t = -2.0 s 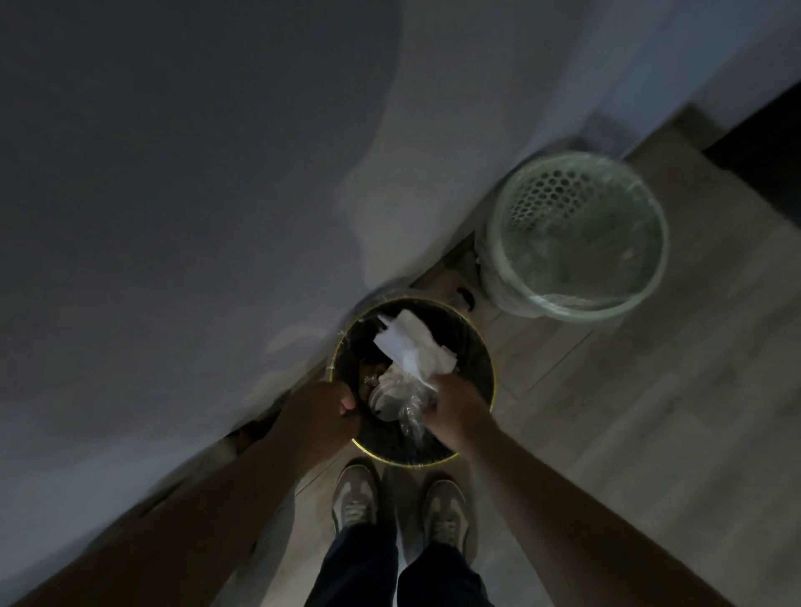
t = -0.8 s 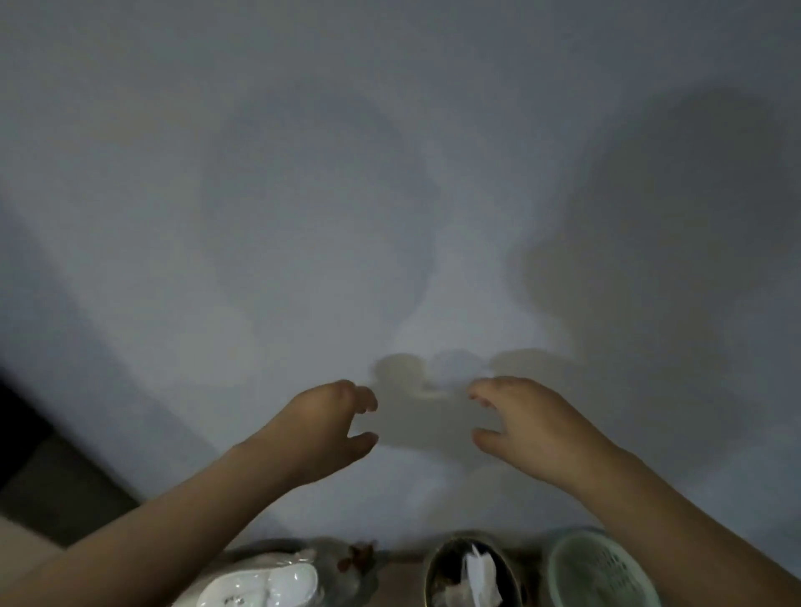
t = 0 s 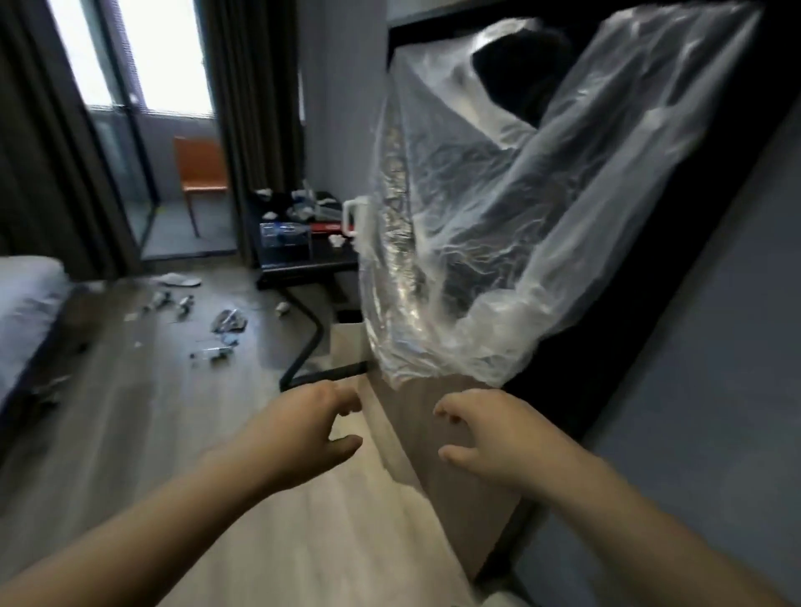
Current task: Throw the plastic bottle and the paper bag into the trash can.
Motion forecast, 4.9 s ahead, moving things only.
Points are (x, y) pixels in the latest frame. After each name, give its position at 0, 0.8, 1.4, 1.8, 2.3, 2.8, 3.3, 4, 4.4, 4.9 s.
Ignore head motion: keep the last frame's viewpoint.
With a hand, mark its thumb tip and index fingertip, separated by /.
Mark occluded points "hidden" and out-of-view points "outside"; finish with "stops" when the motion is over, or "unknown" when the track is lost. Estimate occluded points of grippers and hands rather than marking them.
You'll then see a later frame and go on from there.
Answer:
left hand: (369, 434)/(373, 402) (186, 336)/(182, 326) (108, 280)/(107, 276) (108, 257)/(108, 255) (142, 224)/(141, 223) (148, 216)/(149, 217) (164, 222)/(165, 223) (194, 274)/(193, 276) (205, 321)/(203, 321) (217, 337)/(216, 336)
right hand: (435, 443)/(429, 406) (243, 311)/(233, 300) (161, 271)/(156, 265) (157, 253)/(155, 249) (180, 226)/(179, 224) (184, 218)/(188, 218) (197, 221)/(202, 223) (222, 266)/(226, 268) (229, 312)/(230, 313) (233, 331)/(234, 329)

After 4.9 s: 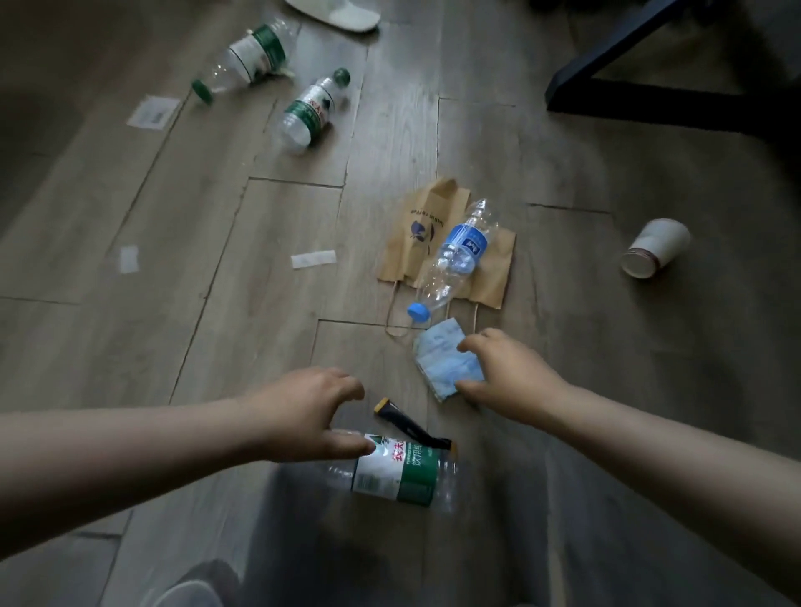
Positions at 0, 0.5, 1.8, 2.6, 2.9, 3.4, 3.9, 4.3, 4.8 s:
clear plastic bottle with green label: (390, 469) (388, 469) (316, 333) (326, 328) (327, 327) (328, 325) (328, 325) (328, 324) (341, 302)
brown paper bag: (444, 247) (444, 247) (444, 247) (444, 247) (444, 247) (444, 247) (448, 256) (451, 250) (474, 257)
blue face mask: (446, 357) (446, 357) (446, 357) (443, 342) (438, 333) (437, 339) (438, 348) (451, 333) (475, 344)
black stick wrapper with orange ends: (414, 428) (414, 428) (410, 421) (419, 366) (418, 351) (416, 342) (426, 329) (443, 320) (465, 315)
left hand: (380, 440)/(375, 384) (357, 474)/(370, 400) (305, 390)/(282, 351) (316, 384)/(292, 342) (320, 382)/(294, 343) (318, 381)/(295, 340) (320, 381)/(297, 341) (320, 378)/(298, 338) (333, 359)/(312, 319)
right hand: (456, 379)/(457, 344) (445, 419)/(451, 372) (426, 440)/(433, 430) (432, 385)/(448, 330) (438, 360)/(450, 315) (425, 341)/(469, 313) (434, 314)/(447, 329) (452, 303)/(453, 306) (475, 306)/(492, 311)

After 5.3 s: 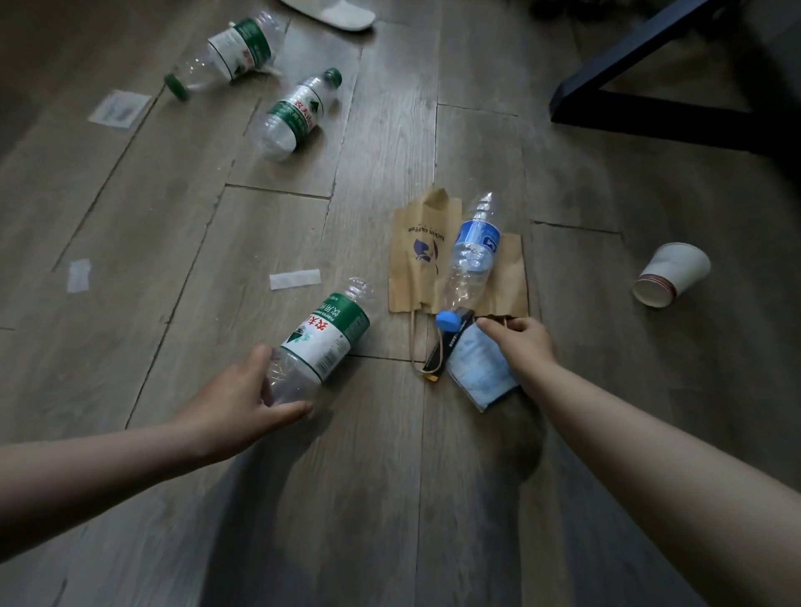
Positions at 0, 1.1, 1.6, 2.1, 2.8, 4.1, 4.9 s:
clear plastic bottle with green label: (320, 343) (326, 335) (319, 290) hidden hidden hidden hidden
brown paper bag: (453, 260) (449, 252) (510, 215) hidden hidden hidden hidden
blue face mask: (482, 365) (471, 344) (527, 351) hidden hidden hidden hidden
black stick wrapper with orange ends: (444, 348) (448, 352) (517, 305) hidden hidden hidden hidden
left hand: (311, 407)/(287, 357) (317, 396)/(294, 350) (320, 363)/(287, 314) unknown
right hand: (478, 315)/(500, 320) (464, 301)/(472, 308) (527, 286)/(538, 308) unknown

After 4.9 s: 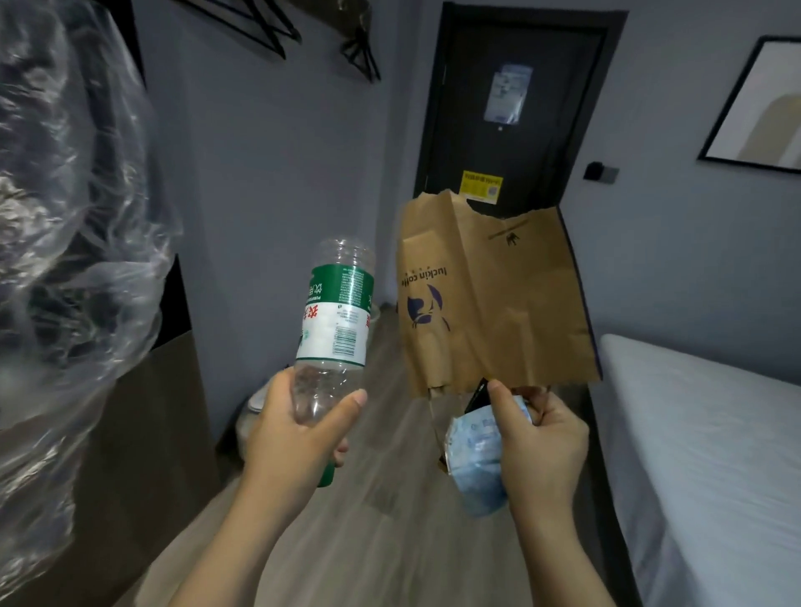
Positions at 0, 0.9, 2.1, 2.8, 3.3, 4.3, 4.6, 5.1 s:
clear plastic bottle with green label: (334, 333) (353, 271) (335, 252) (319, 283) (315, 317) (315, 347) stops
brown paper bag: (496, 295) (453, 224) (396, 224) (365, 263) (347, 305) (343, 341) stops
blue face mask: (478, 458) (445, 297) (403, 258) (383, 279) (363, 314) (351, 345) (351, 343) (340, 334)
black stick wrapper with orange ends: (477, 399) (449, 308) (404, 283) (389, 325) (371, 358) stops
left hand: (359, 398)/(331, 376) (386, 262)/(370, 256) (358, 229)/(350, 227) (337, 254)/(325, 257) (327, 291)/(315, 296) (326, 325)/(315, 330) stops
right hand: (496, 382)/(501, 412) (453, 256)/(454, 269) (401, 234)/(401, 236) (373, 260)/(375, 263) (354, 296)/(357, 300) (341, 327)/(348, 329) (345, 326)/(351, 327) (342, 318)/(350, 326)

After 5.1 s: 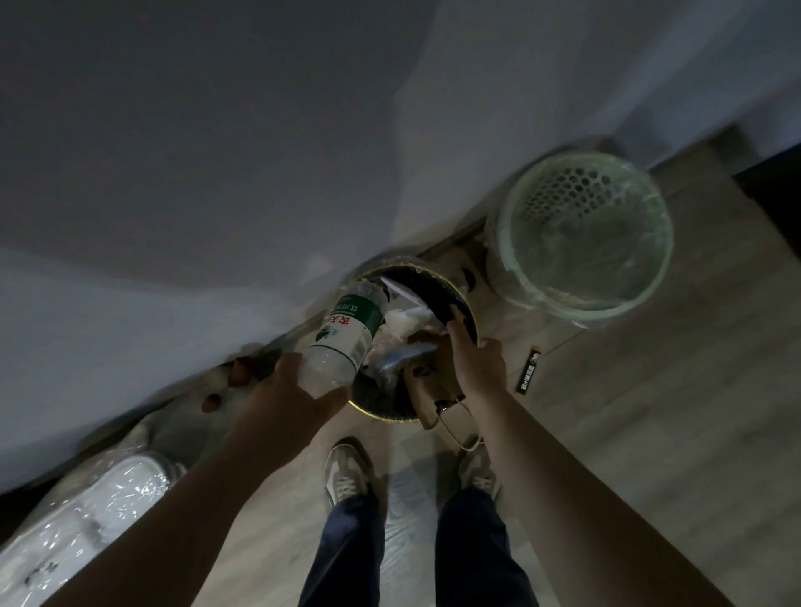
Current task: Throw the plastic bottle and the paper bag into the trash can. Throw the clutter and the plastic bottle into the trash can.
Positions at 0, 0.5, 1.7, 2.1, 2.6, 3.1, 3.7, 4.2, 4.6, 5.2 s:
clear plastic bottle with green label: (345, 335) (424, 304) (536, 251) (536, 251) (536, 251) (536, 251) (536, 251) hidden hidden hidden
black stick wrapper with orange ends: (528, 370) (528, 370) (528, 370) (531, 366) (557, 384) (550, 370) (386, 474) hidden hidden hidden
left hand: (348, 389)/(310, 353) (441, 358)/(413, 325) (537, 362)/(533, 340) (530, 360)/(527, 341) (534, 370)/(530, 345) (482, 377)/(472, 348) (101, 568)/(88, 470) unknown
right hand: (452, 320)/(476, 337) (546, 363)/(549, 361) (538, 383)/(545, 382) (525, 375)/(531, 368) (565, 400)/(558, 405) (560, 389)/(556, 406) (501, 542)/(521, 490) unknown

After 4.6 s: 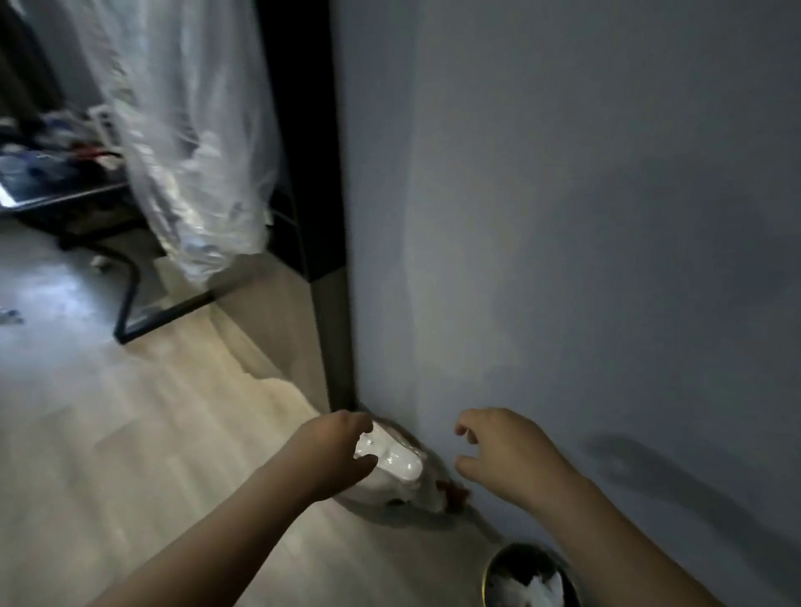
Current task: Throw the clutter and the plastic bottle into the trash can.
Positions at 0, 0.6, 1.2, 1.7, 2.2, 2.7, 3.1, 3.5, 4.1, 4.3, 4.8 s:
left hand: (382, 447)/(379, 415) outside outside outside outside outside outside outside outside outside outside
right hand: (452, 450)/(452, 424) outside outside outside outside outside outside outside outside outside outside

